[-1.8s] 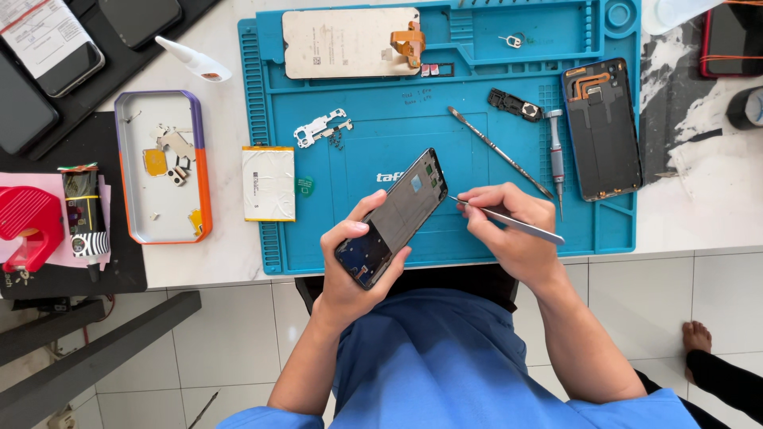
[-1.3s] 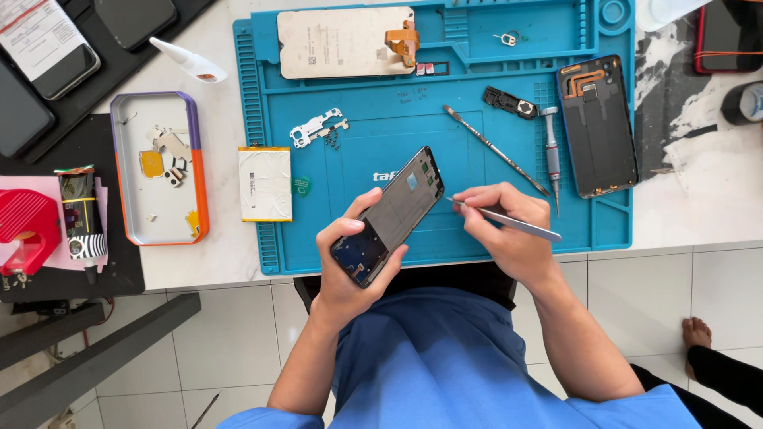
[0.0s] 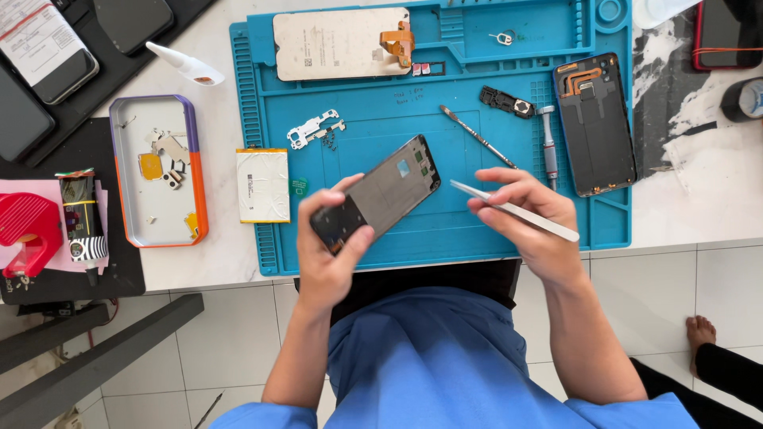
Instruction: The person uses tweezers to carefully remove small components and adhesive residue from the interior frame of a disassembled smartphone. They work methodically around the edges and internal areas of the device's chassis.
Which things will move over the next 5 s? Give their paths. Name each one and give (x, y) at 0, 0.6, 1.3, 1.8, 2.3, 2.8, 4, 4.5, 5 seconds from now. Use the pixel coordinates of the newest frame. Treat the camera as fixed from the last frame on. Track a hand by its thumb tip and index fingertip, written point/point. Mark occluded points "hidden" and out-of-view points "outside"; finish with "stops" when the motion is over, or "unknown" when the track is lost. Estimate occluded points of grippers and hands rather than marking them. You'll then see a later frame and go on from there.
dark smartphone chassis: (377, 197) (397, 178) stops
metal tweezers: (515, 210) (536, 205) (508, 204) (508, 203) (509, 203) (496, 205) (487, 205) (480, 205) (471, 204)
left hand: (370, 228)/(340, 200) (374, 183)/(370, 155) (371, 182)/(371, 147) (370, 182)/(370, 147) (369, 182)/(370, 147) (369, 182)/(370, 146) (370, 186)/(367, 151) stops
right hand: (482, 213)/(492, 206) (537, 212)/(539, 198) (492, 203)/(493, 200) (490, 203)/(492, 200) (491, 202)/(493, 199) (479, 200)/(478, 202) (469, 199)/(467, 202) (461, 201)/(460, 202) (454, 200)/(450, 203)

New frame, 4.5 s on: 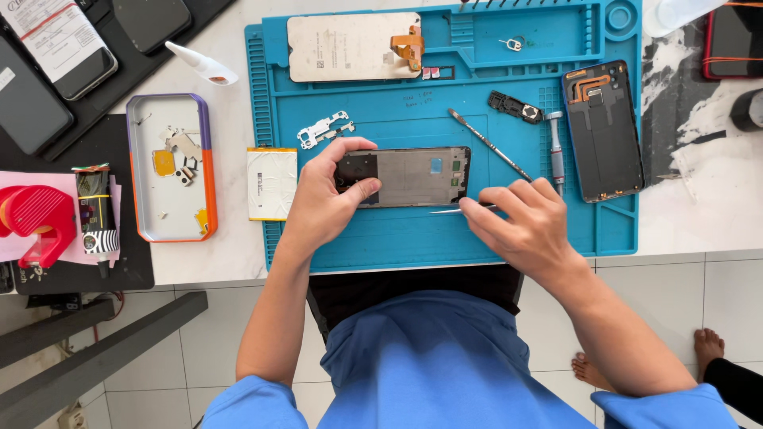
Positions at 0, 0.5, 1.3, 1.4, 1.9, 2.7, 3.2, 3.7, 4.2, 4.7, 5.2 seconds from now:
metal tweezers: (486, 207) (477, 207) (475, 206) (477, 208) (484, 206) (482, 209) (482, 210) (483, 207) (472, 206) (461, 206) (468, 207)
right hand: (467, 203)/(466, 205) (460, 202)/(457, 205) (452, 202)/(453, 204) (458, 203)/(456, 206) (466, 205)/(464, 206) (463, 204)/(462, 209) (464, 204)/(462, 207) (465, 201)/(461, 205) (454, 203)/(450, 206) (440, 205)/(438, 206) (450, 205)/(449, 206)

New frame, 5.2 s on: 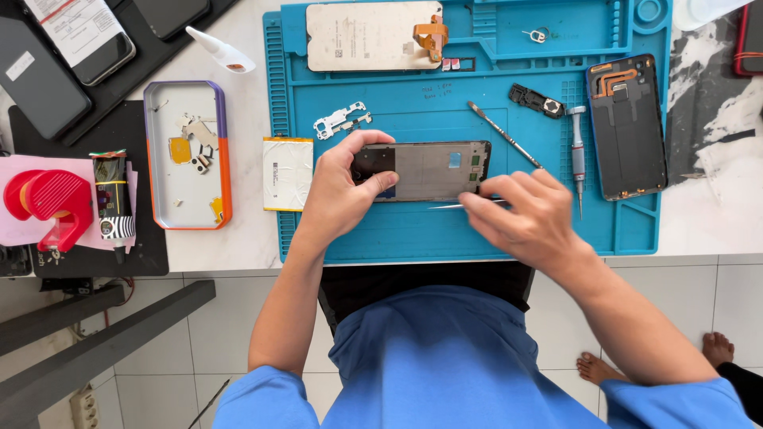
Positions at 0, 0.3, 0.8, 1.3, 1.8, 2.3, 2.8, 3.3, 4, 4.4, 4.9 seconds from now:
metal tweezers: (488, 201) (476, 202) (475, 202) (479, 202) (479, 200) (475, 201) (473, 202) (456, 200) (465, 201) (475, 202) (495, 201)
right hand: (469, 199)/(468, 200) (456, 200)/(454, 201) (452, 200)/(454, 202) (458, 198)/(456, 203) (458, 197)/(457, 202) (454, 200)/(453, 203) (451, 199)/(452, 203) (437, 200)/(435, 201) (451, 199)/(445, 202) (458, 199)/(453, 204) (473, 200)/(470, 196)

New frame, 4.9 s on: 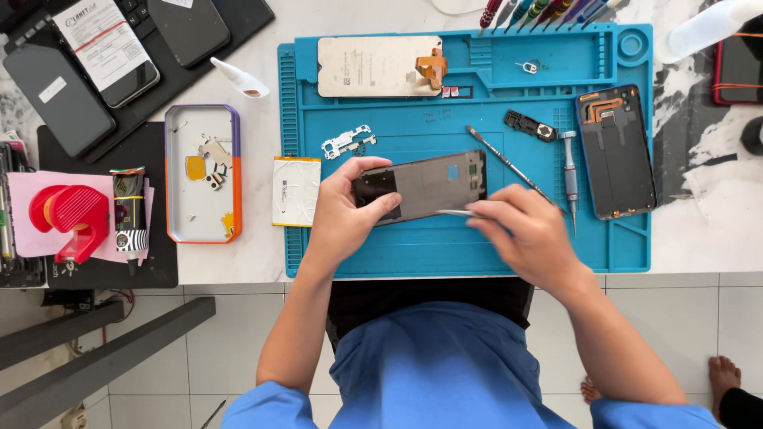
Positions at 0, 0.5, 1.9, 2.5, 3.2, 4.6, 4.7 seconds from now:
metal tweezers: (492, 216) (527, 210) (480, 163) (481, 157) (475, 161) (475, 164) (459, 178)
left hand: (401, 202)/(393, 167) (407, 217)/(383, 198) (402, 215)/(396, 175) (400, 212)/(395, 171) stops
right hand: (472, 215)/(469, 211) (507, 206)/(495, 190) (461, 167)/(450, 184) (454, 168)/(443, 184) (451, 168)/(443, 183) (441, 184)/(440, 195) (427, 200)/(430, 211)

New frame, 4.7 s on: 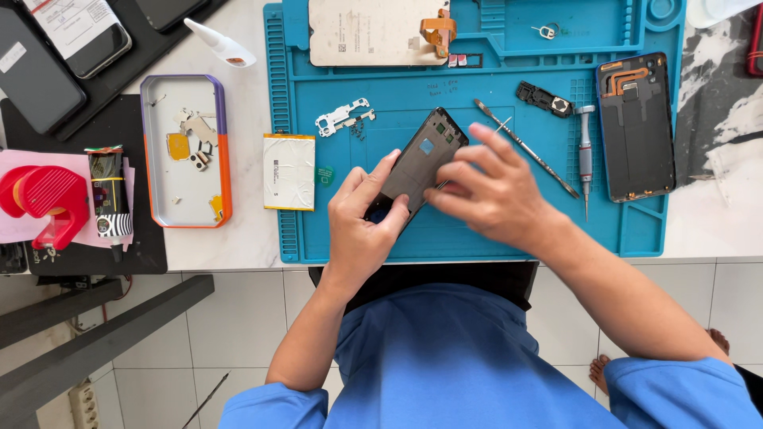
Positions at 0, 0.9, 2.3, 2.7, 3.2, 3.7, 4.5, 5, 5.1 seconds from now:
metal tweezers: (467, 160) (447, 179) (484, 144) (485, 142) (485, 142) (489, 139) (468, 153) (477, 149) (464, 162)
right hand: (433, 184)/(434, 196) (422, 197)/(425, 211) (462, 161)/(448, 167) (464, 159)/(448, 165) (461, 159)/(449, 166) (455, 163)/(447, 170) (436, 182)/(431, 191) (440, 178)/(436, 185) (432, 187)/(429, 197)

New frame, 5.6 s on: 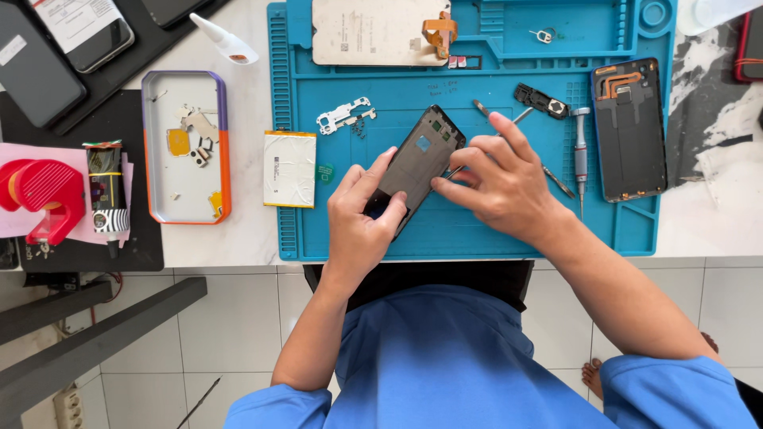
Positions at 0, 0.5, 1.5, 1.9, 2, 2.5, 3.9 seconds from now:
metal tweezers: (484, 148) (459, 168) (465, 167) (456, 174) (451, 179) (452, 180) (468, 157)
right hand: (445, 172)/(443, 181) (427, 194)/(427, 203) (431, 191)/(426, 200) (428, 199)/(422, 208) (425, 202)/(420, 213) (423, 203)/(419, 213) (439, 185)/(427, 192)

